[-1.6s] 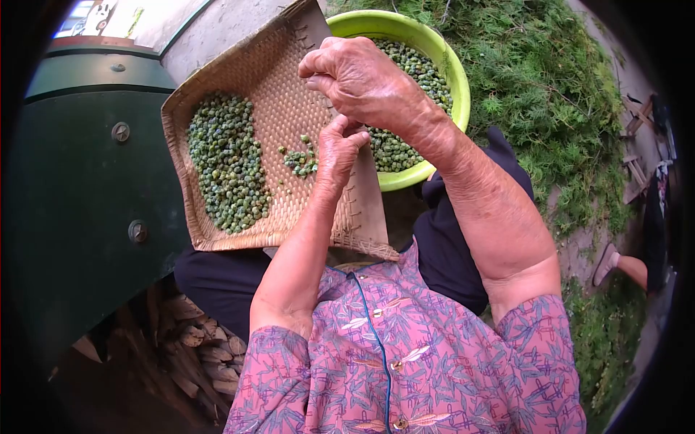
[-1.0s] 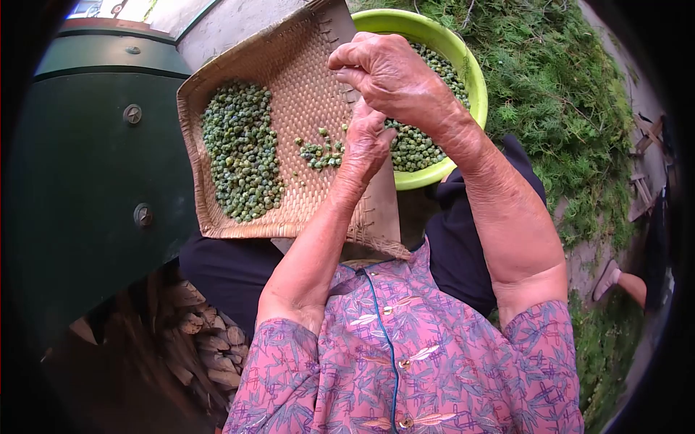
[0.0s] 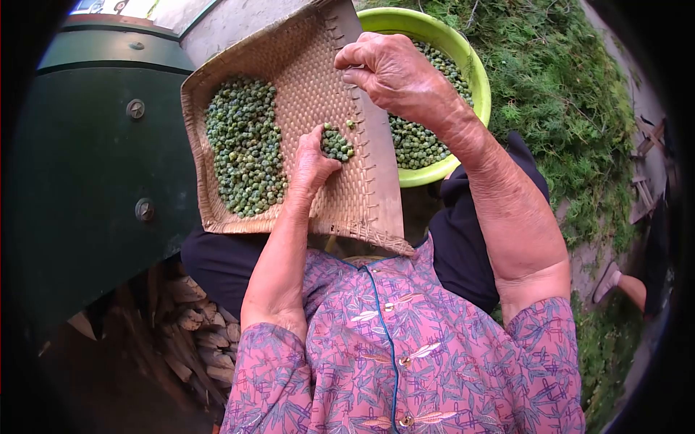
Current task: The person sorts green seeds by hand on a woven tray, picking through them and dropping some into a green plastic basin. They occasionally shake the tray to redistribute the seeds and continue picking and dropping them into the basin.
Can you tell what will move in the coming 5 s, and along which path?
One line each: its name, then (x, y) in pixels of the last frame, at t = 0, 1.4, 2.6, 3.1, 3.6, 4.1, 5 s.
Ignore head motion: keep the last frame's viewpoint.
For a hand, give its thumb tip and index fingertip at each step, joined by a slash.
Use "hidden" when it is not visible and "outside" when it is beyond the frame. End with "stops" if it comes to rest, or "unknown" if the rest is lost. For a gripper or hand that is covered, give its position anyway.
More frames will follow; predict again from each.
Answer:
small cluster of green seeds: (337, 144) (362, 131) (368, 128) (371, 126) (383, 139) (373, 142) hidden
left hand: (336, 163)/(323, 126) (340, 135)/(340, 116) (359, 140)/(349, 113) (358, 138)/(349, 114) (392, 118)/(387, 96) (367, 156)/(363, 134) (341, 160)/(336, 159)

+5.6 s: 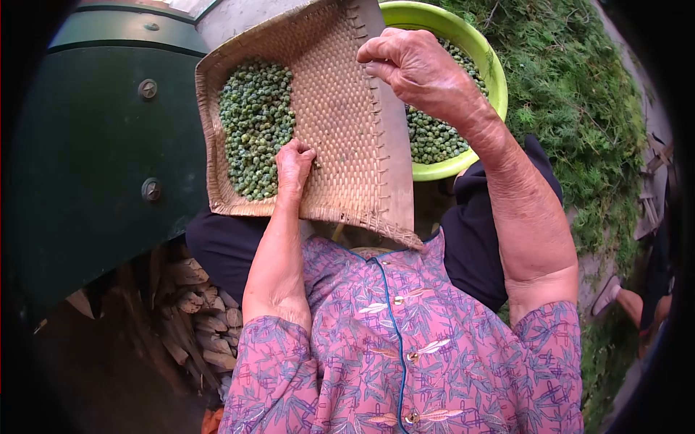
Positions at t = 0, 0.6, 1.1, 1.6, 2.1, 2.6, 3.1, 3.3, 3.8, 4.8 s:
left hand: (311, 154)/(307, 152) (316, 168)/(314, 163) (314, 173)/(318, 167) (322, 180)/(323, 170) (424, 147)/(423, 139) (298, 143)/(291, 127) (303, 141)/(291, 131) (334, 147)/(314, 125) (287, 109)/(273, 96) (318, 88)/(300, 74)
right hand: (368, 67)/(363, 57) (366, 69)/(361, 59) (367, 68)/(367, 60) (367, 68)/(364, 60) (367, 69)/(364, 58) (365, 70)/(361, 60) (365, 69)/(361, 59) (363, 73)/(358, 63) (363, 74)/(359, 65) (361, 94)/(357, 89)

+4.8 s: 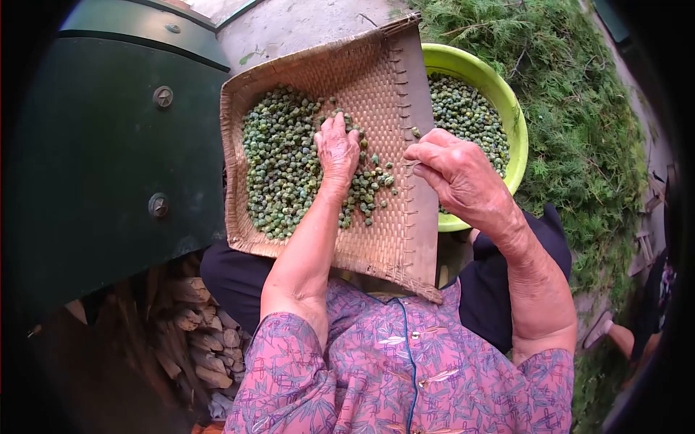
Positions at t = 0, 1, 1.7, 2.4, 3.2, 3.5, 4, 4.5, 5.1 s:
left hand: (352, 131)/(334, 113) (351, 152)/(332, 141) (382, 157)/(368, 133) (361, 250)/(368, 232) (271, 234)/(273, 221) (277, 232)/(278, 219) (317, 239)/(319, 240) (314, 235)/(314, 222) (297, 230)/(304, 214)
right hand: (419, 168)/(416, 161) (422, 164)/(420, 157) (432, 152)/(424, 144) (392, 202)/(387, 192) (338, 194)/(338, 188) (337, 190)/(338, 186) (325, 234)/(329, 228) (337, 300)/(337, 294) (334, 224)/(343, 219)

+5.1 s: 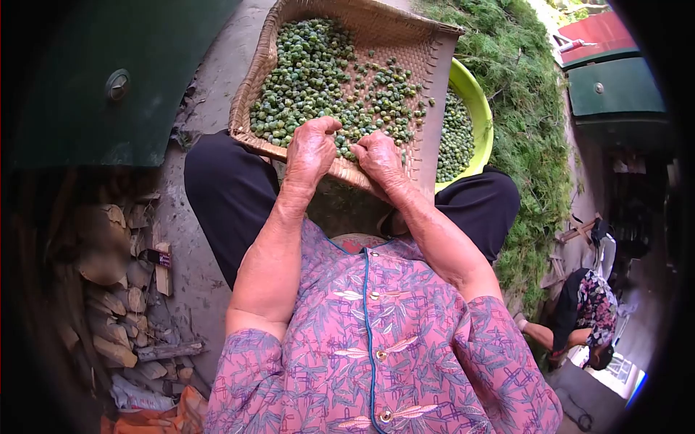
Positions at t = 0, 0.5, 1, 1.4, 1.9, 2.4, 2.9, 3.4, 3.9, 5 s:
left hand: (324, 137)/(334, 125) (330, 132)/(340, 126) (331, 135)/(340, 128) (334, 139)/(341, 129) (359, 151)/(365, 134) (350, 149)/(359, 139) (343, 147)/(351, 141) (345, 140)/(351, 134) (359, 145)/(359, 141) (355, 159)/(363, 154)
right hand: (352, 149)/(358, 148) (353, 152)/(358, 148) (360, 150)/(359, 147) (357, 148)/(359, 144) (367, 143)/(365, 145) (368, 187)/(370, 184) (392, 172)/(390, 167) (369, 155)/(370, 153) (371, 151)/(372, 150) (375, 214)/(366, 211)

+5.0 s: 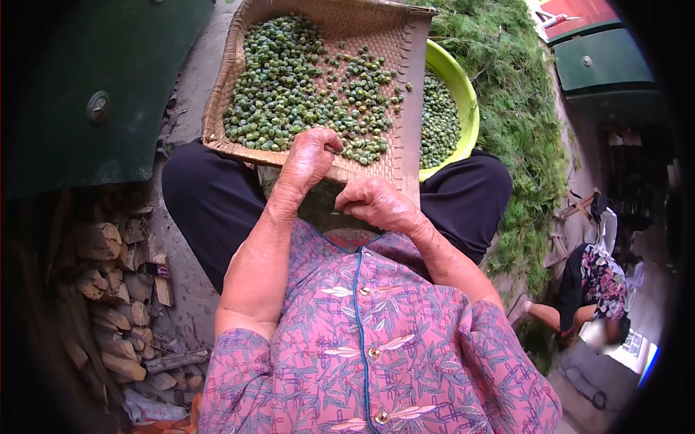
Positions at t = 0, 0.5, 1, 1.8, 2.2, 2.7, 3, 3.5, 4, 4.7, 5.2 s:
left hand: (329, 153)/(338, 147) (331, 150)/(338, 147) (329, 147)/(339, 144) (334, 142)/(337, 134) (345, 144)/(346, 136) (348, 151)/(342, 151) (347, 151)/(341, 153) (347, 149)/(341, 153) (306, 126)/(305, 125) (304, 120)/(303, 115) (313, 123)/(309, 117)
right hand: (354, 207)/(343, 205) (386, 146)/(383, 143) (373, 136)/(372, 130) (365, 139)/(365, 139) (358, 143)/(356, 140) (355, 150)/(354, 146) (354, 151)/(353, 147) (356, 150)/(356, 148) (384, 131)/(383, 121) (340, 131)/(337, 125) (339, 122)/(338, 120)

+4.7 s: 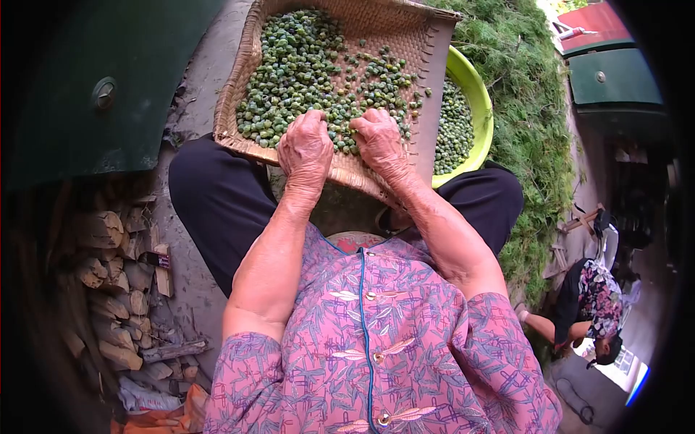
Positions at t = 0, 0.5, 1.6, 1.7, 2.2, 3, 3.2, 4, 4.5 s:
left hand: (323, 121)/(322, 116) (331, 125)/(327, 118) (343, 157)/(343, 146) (343, 156)/(345, 144) (344, 156)/(340, 150) (344, 151)/(339, 146) (354, 149)/(350, 137) (347, 155)/(357, 149) (349, 154)/(352, 151)
right hand: (357, 134)/(355, 128) (357, 125)/(356, 122) (364, 205)/(361, 198) (366, 208)/(362, 200) (396, 139)/(394, 136) (389, 136)/(393, 133) (381, 141)/(383, 140) (369, 210)/(357, 206) (378, 122)/(377, 117)

